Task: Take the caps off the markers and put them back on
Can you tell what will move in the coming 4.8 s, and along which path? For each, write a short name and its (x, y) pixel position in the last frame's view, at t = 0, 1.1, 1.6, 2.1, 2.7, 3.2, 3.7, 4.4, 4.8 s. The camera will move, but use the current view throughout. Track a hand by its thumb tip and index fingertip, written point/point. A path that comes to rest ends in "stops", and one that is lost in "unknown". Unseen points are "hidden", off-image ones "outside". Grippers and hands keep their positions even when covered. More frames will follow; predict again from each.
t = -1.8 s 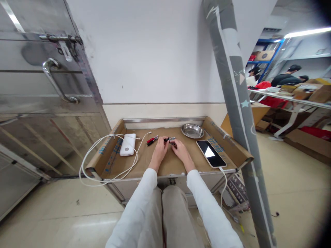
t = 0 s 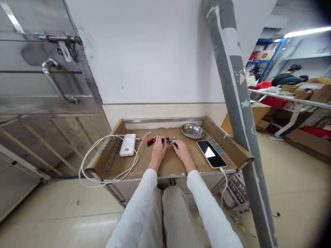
black marker: (152, 143) (152, 143) (152, 143) (154, 142) (153, 141) (160, 140) (169, 141) stops
left hand: (165, 140)/(166, 139) (167, 145)/(168, 145) (158, 143)/(158, 142) (156, 145)/(155, 142) (154, 144)/(153, 143) (158, 142)/(159, 140) (168, 143)/(170, 142) stops

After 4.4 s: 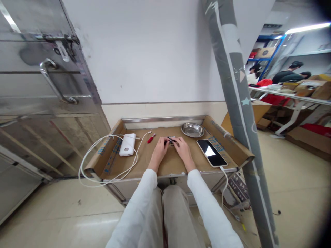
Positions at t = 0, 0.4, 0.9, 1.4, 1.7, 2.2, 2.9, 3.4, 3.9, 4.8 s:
black marker: (169, 140) (169, 141) (169, 141) (167, 144) (166, 144) (168, 143) (166, 144) (166, 144) (151, 142) (151, 142)
left hand: (168, 142)/(169, 141) (169, 142)/(170, 141) (170, 143)/(169, 141) (161, 142)/(160, 142) (159, 141)/(158, 141) (160, 139)/(162, 140) (155, 141)/(154, 141) (154, 140)/(154, 137) (164, 143)/(165, 142) (168, 146)/(168, 143)

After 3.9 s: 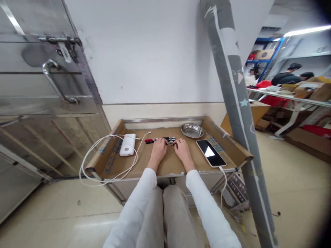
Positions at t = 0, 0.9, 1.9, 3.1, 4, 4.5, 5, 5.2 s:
black marker: (169, 140) (169, 140) (168, 140) (170, 141) (170, 142) (168, 142) (155, 143) (153, 144)
black marker: (170, 143) (169, 143) (153, 144) stops
left hand: (164, 144)/(165, 142) (168, 146)/(168, 143) (154, 143)/(155, 143) (168, 144)/(170, 144) (169, 145)/(170, 142) (168, 144)/(168, 142) (161, 143)/(160, 141) (156, 145)/(156, 143)
right hand: (177, 145)/(173, 144) (176, 143)/(173, 143) (176, 144)/(172, 140) (173, 144)/(172, 144) (176, 141)/(174, 141) (175, 141)/(173, 141) (171, 145)/(167, 136) (175, 143)/(170, 138)

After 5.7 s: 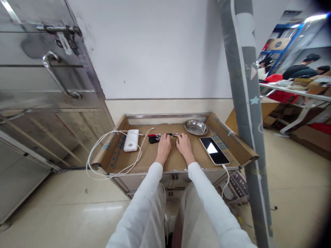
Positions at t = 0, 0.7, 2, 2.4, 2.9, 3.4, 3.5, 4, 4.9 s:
black marker: (172, 134) (172, 135) (172, 136) (167, 137) (156, 143) (156, 145) (156, 145) (160, 142) (168, 137)
left hand: (168, 140)/(169, 138) (172, 138)/(173, 139) (169, 139)/(169, 136) (167, 139)/(167, 138) (158, 144)/(159, 141) (170, 145)/(171, 145) (170, 145)/(171, 145) (160, 143)/(160, 141) (170, 137)/(169, 135)
right hand: (179, 140)/(175, 136) (177, 139)/(176, 138) (179, 137)/(176, 135) (174, 142)/(170, 132) (175, 143)/(173, 138) stops

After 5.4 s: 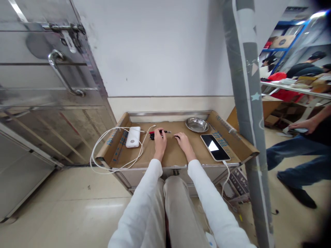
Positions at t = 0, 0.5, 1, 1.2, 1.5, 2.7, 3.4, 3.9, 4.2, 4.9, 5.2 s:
black marker: (165, 132) (170, 131) (169, 130) (169, 130) (169, 130) (172, 133) stops
black marker: (154, 138) (154, 138) (154, 138) (154, 138) (154, 138) (156, 138) (170, 137) (170, 134) (168, 133) (172, 135) (173, 136)
left hand: (163, 131)/(164, 130) (169, 137)/(173, 134) (170, 137)/(172, 137) (170, 136)/(172, 137) (169, 135)/(170, 134) (159, 137)/(159, 136) (173, 137)/(171, 134) (169, 134)/(167, 131) (168, 133)/(167, 131) (170, 135)/(172, 134) (172, 141)/(175, 139)

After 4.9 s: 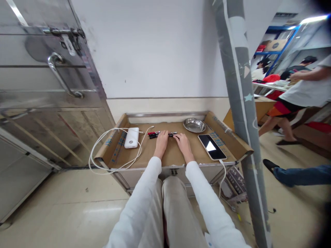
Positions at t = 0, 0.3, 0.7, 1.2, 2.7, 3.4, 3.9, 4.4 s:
black marker: (154, 137) (154, 137) (154, 137) (154, 137) (168, 135) (163, 134) (166, 134) (167, 135)
left hand: (168, 135)/(171, 135) (170, 141)/(173, 140) (169, 139)/(171, 139) (167, 138)/(169, 139) (168, 135)/(166, 131) stops

